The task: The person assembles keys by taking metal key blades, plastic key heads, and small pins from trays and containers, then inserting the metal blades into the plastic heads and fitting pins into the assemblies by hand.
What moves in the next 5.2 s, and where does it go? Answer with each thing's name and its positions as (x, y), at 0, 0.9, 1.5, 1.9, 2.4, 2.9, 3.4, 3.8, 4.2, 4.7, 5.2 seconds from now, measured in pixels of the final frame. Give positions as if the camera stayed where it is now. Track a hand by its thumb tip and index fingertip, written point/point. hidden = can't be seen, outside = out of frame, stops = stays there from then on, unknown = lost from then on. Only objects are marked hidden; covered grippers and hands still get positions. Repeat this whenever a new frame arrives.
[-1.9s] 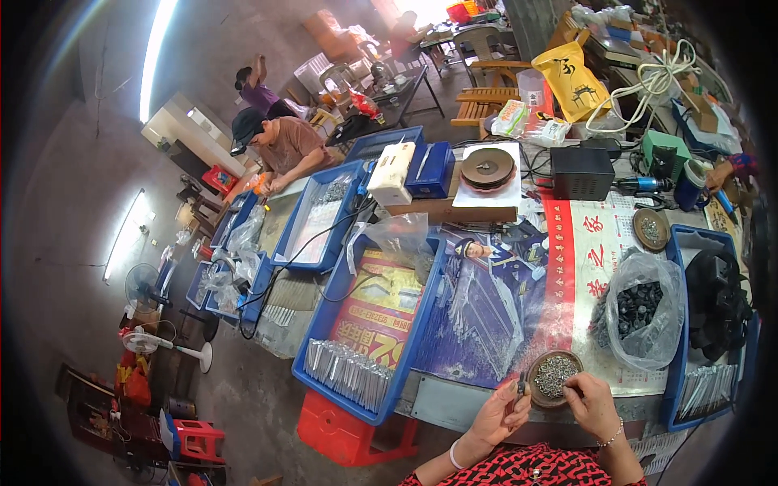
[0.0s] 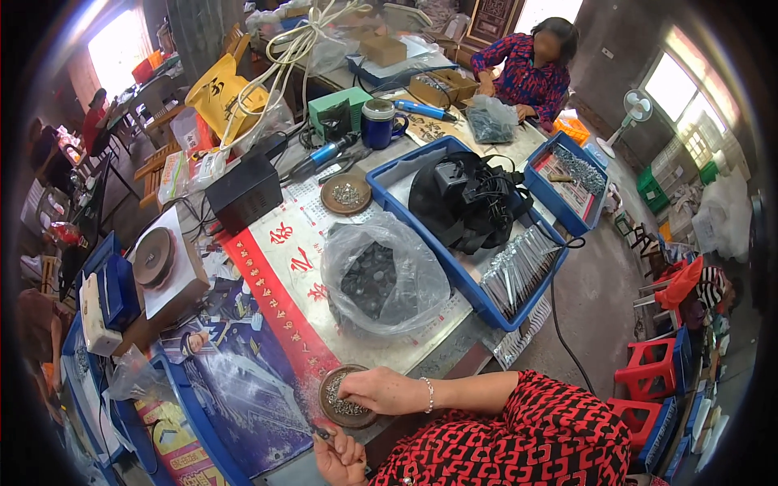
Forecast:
metal blade assembly with black head: (326, 437) (341, 423) (339, 421) (346, 427) (349, 422) (366, 426) (354, 423) (345, 432) (341, 441) (291, 425) (194, 332)
left hand: (320, 441)/(328, 432) (328, 424)/(346, 420) (325, 423)/(344, 418) (335, 426)/(347, 418) (346, 429)/(348, 424) (364, 426)/(373, 410) (345, 420)/(361, 416) (332, 427)/(349, 425) (333, 428)/(339, 418) (281, 441)/(285, 418) (308, 476)/(286, 472)
right hand: (349, 400)/(344, 392) (361, 400)/(360, 395) (360, 415)/(358, 409) (358, 426)/(357, 420) (359, 426)/(359, 418) (366, 428)/(361, 425) (348, 415)/(347, 417) (343, 409)/(336, 404) (344, 428)/(329, 426) (302, 399)/(291, 396) (208, 328)/(205, 319)

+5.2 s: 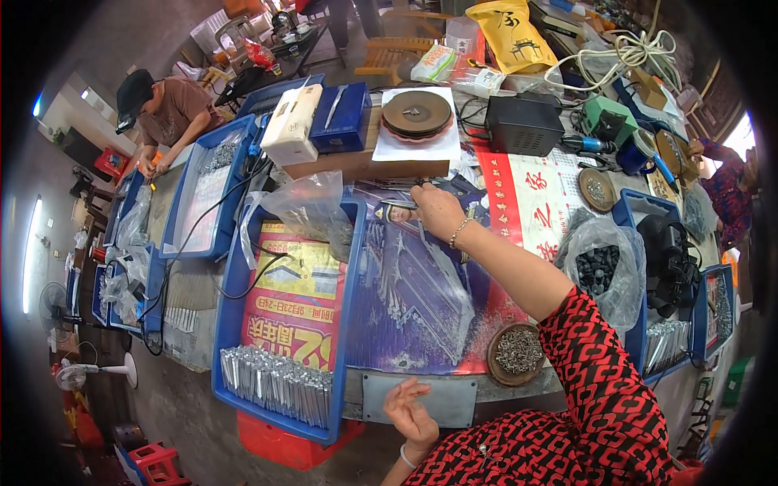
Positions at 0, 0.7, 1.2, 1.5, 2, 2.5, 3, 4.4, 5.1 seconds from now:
left hand: (415, 399)/(395, 383) (416, 402)/(394, 384) (415, 397)/(400, 380) (419, 395)/(415, 381) (459, 387)/(465, 379) (476, 377)/(480, 361) (464, 393)/(471, 379) (464, 402)/(470, 393) (315, 408)/(308, 396)
right hand: (417, 210)/(421, 200) (418, 194)/(419, 187) (450, 237)/(459, 235) (476, 329)/(488, 325) (499, 387)/(497, 375) (499, 392)/(488, 375) (523, 373)/(515, 379) (507, 400)/(504, 407) (498, 414)/(498, 416)

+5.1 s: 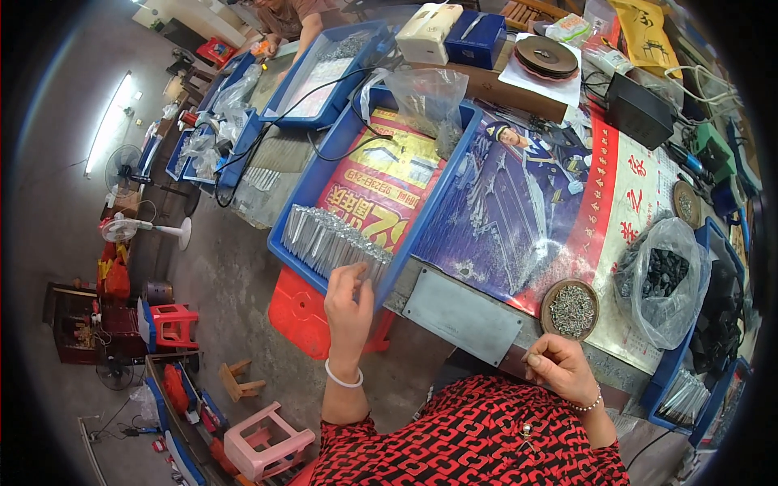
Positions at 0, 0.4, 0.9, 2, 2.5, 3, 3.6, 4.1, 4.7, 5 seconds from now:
silver metal blade: hidden (374, 256) (344, 258) (559, 325) (566, 327) (568, 332) (570, 337) (570, 340) (553, 341) (560, 343)
black power cable: hidden hidden hidden (673, 447) (673, 447) (673, 447) (673, 447) (673, 447) (662, 465) (647, 453)
left hand: (363, 282)/(363, 266) (373, 269)/(376, 252) (348, 270)/(349, 261) (563, 318)/(566, 325) (563, 330)/(571, 328) (560, 335)/(569, 332) (571, 340)/(576, 343) (569, 347)/(573, 347) (557, 350)/(560, 353) (563, 350)/(566, 353)
right hand: (532, 358)/(530, 363) (524, 357)/(523, 359) (516, 360)/(514, 357) (680, 393)/(684, 389) (672, 391)/(677, 392) (671, 390)/(681, 387) (676, 394)/(682, 388) (678, 386)/(682, 381) (688, 420)/(693, 417) (687, 405)/(691, 402)

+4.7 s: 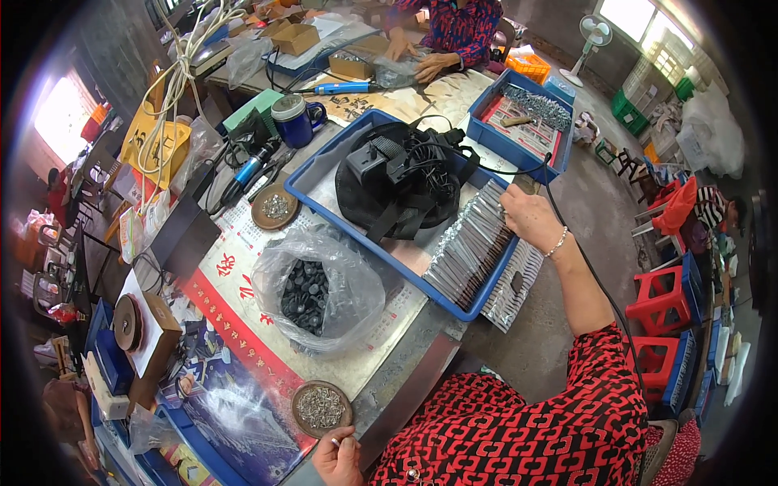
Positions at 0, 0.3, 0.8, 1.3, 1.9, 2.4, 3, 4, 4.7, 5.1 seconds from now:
silver metal blade: (336, 442) (335, 442) (336, 434) (336, 425) (322, 438) (326, 435) (331, 436) (327, 424) stops
silver metal blade: (452, 268) (468, 253) (449, 271) (340, 404) (328, 429) (325, 432) (324, 437) (327, 419) (327, 426) (329, 427)
black power cable: (564, 225) (544, 248) stops
left hand: (347, 438)/(351, 435) (345, 437)/(349, 434) (354, 428)/(349, 411) (327, 430)/(328, 416) (323, 441)/(323, 432) (333, 440)/(331, 437) (335, 442)/(332, 441) (313, 408)/(316, 408) (304, 415)/(330, 413) (308, 416)/(339, 415)
right hand: (512, 213)/(511, 206) (476, 255)/(476, 242) (449, 282)/(440, 270) (339, 408)/(337, 403) (333, 430)/(327, 428) (328, 437)/(322, 430) (327, 443)/(325, 435) (301, 396)/(312, 398) (318, 409)/(325, 413) (320, 406)/(322, 413)

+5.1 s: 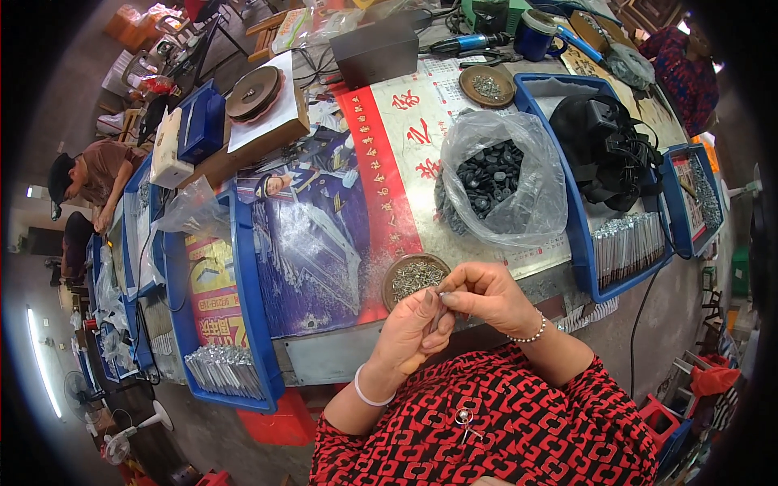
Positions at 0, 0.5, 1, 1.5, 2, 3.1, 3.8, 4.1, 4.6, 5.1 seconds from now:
silver metal blade: (435, 313) (442, 306) (442, 307) (438, 321) (435, 310) (425, 319) (436, 322) (434, 328) (429, 322) (419, 320)
silver metal blade: (440, 312) (449, 304) (449, 305) (443, 321) (441, 309) (430, 319) (441, 322) (439, 328) (433, 322) (424, 320)
black plastic head: hidden hidden hidden hidden hidden (483, 202) (440, 303) (439, 311) (433, 306) (420, 305)
left hand: (426, 289)/(455, 306) (444, 319)/(444, 305) (446, 318)/(448, 309) (422, 302)/(455, 309) (422, 293)/(448, 306) (412, 301)/(438, 313) (426, 301)/(450, 315) (424, 304)/(448, 315) (416, 301)/(441, 313) (406, 299)/(429, 310)
right hand: (453, 285)/(443, 294) (448, 312)/(446, 302) (448, 312)/(448, 306) (447, 306)/(450, 307) (495, 214)/(492, 208) (486, 214)/(488, 203) (434, 279)/(446, 287) (432, 292)/(443, 299) (422, 286)/(435, 296) (408, 286)/(424, 295)

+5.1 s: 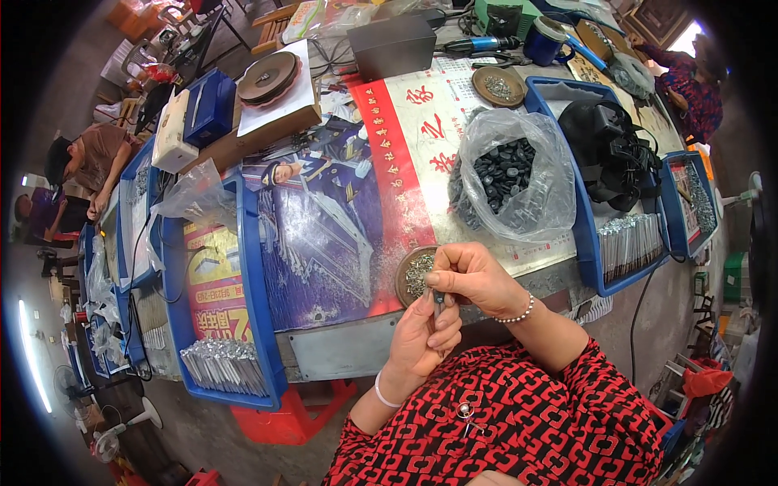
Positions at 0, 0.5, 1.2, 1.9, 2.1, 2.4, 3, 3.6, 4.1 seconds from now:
silver metal blade: (436, 311) (395, 324) (408, 318) (413, 316) (418, 318) (427, 322) (439, 319) (439, 311) (412, 318)
silver metal blade: (441, 311) (398, 323) (413, 318) (417, 316) (421, 318) (431, 322) (443, 318) (442, 311) (415, 318)
black plastic head: (439, 295) (394, 308) (409, 300) (413, 299) (418, 300) (430, 304) (441, 304) (441, 300) (410, 301)
left hand: (423, 290)/(447, 301) (383, 304)/(404, 313) (394, 298)/(418, 302) (400, 297)/(421, 299) (401, 299)/(422, 302) (410, 300)/(431, 309) (429, 311)/(435, 307) (428, 309)/(440, 304) (395, 300)/(419, 302)
right hand: (429, 275)/(444, 285) (437, 283)/(436, 271) (439, 274)/(442, 265) (440, 290)/(434, 278) (439, 308)/(434, 300) (440, 313)/(444, 306) (442, 315)/(450, 307) (441, 309)/(442, 301) (446, 286)/(439, 271)

